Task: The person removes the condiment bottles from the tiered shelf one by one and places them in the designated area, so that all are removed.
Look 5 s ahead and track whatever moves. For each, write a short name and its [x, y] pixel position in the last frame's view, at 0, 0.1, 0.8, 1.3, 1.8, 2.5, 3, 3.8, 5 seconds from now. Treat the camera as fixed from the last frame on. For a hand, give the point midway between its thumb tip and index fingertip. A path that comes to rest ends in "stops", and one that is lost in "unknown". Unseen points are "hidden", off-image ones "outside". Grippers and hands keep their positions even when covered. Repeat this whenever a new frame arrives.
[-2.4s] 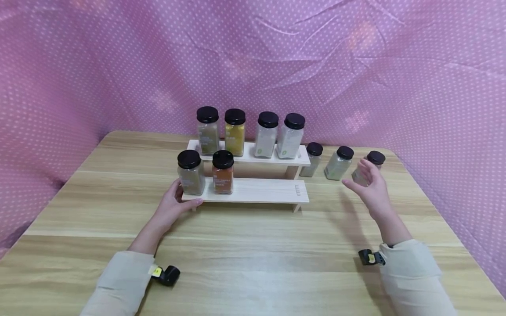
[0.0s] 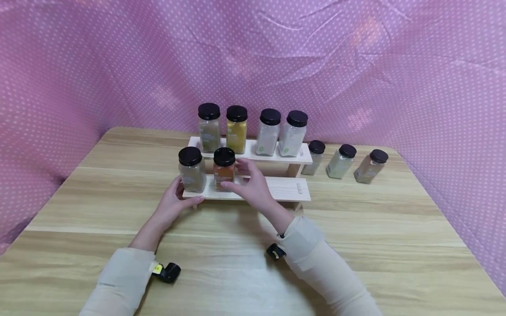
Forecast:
red spice jar with black lid: [225, 170] [225, 170] [224, 170] [224, 170] [227, 171] [251, 176] [289, 176] [332, 173] [322, 174]
right hand: [226, 171] [224, 171] [218, 169] [217, 169] [220, 170] [245, 175] [281, 175] [323, 172] [313, 173]

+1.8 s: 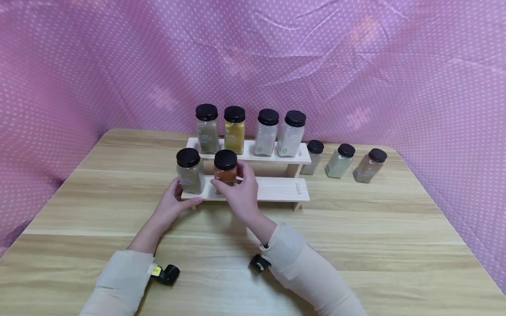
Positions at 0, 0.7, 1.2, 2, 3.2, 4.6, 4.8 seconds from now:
red spice jar with black lid: [225, 172] [249, 177] [287, 176] [331, 172] [321, 174] stops
right hand: [218, 171] [243, 175] [280, 175] [322, 171] [312, 172] [316, 170] [319, 168]

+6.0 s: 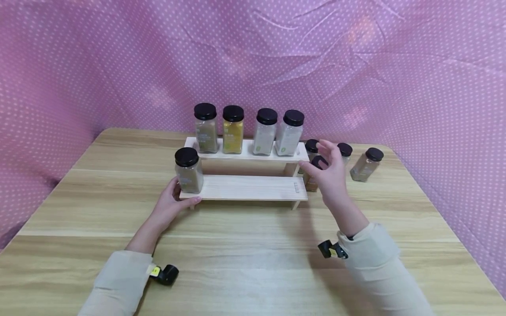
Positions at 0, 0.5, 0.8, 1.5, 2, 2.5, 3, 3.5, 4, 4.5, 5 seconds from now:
gray-green spice jar with black lid: [188, 170] [188, 170] [188, 170] [188, 170] [188, 170] [189, 170] [188, 170] [189, 170] [194, 170] [202, 169] [225, 171]
right hand: [306, 152] [273, 156] [248, 160] [202, 171] [190, 172] [184, 168] [184, 166] [184, 166] [188, 166] [197, 165] [219, 167]

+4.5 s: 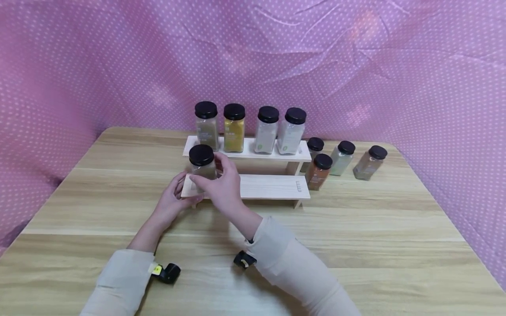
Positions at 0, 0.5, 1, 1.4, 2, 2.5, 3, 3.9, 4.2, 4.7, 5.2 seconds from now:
gray-green spice jar with black lid: [203, 169] [226, 170] [259, 173] [285, 174] [318, 178] [336, 186] [347, 184] [348, 178] stops
right hand: [198, 164] [220, 166] [254, 169] [280, 171] [312, 175] [331, 183] [340, 180] [343, 173] stops

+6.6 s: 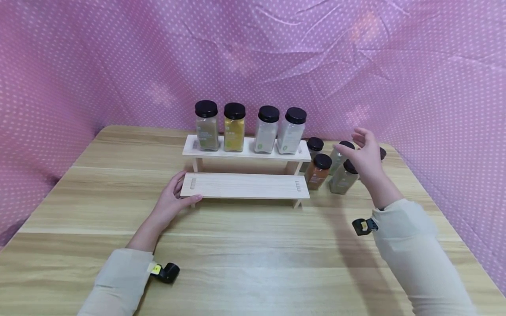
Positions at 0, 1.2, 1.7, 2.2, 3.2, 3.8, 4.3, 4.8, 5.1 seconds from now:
white seasoning jar with black lid: [292, 131] [292, 131] [292, 131] [295, 136] [313, 168] [336, 191] [360, 195] [379, 189] [380, 183]
right hand: [341, 137] [286, 133] [285, 132] [288, 135] [307, 166] [330, 189] [351, 193] [372, 187] [373, 182]

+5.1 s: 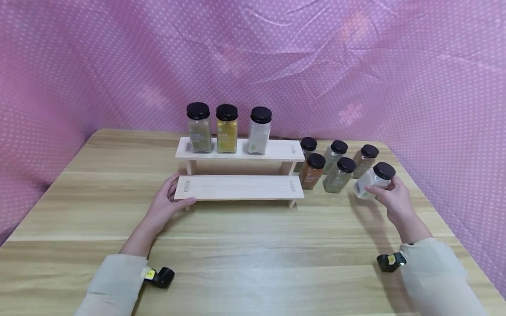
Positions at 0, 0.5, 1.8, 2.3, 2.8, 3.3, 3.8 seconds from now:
right hand: [367, 180] [365, 178] [361, 178] [369, 173] [381, 160] [378, 143] [353, 130]

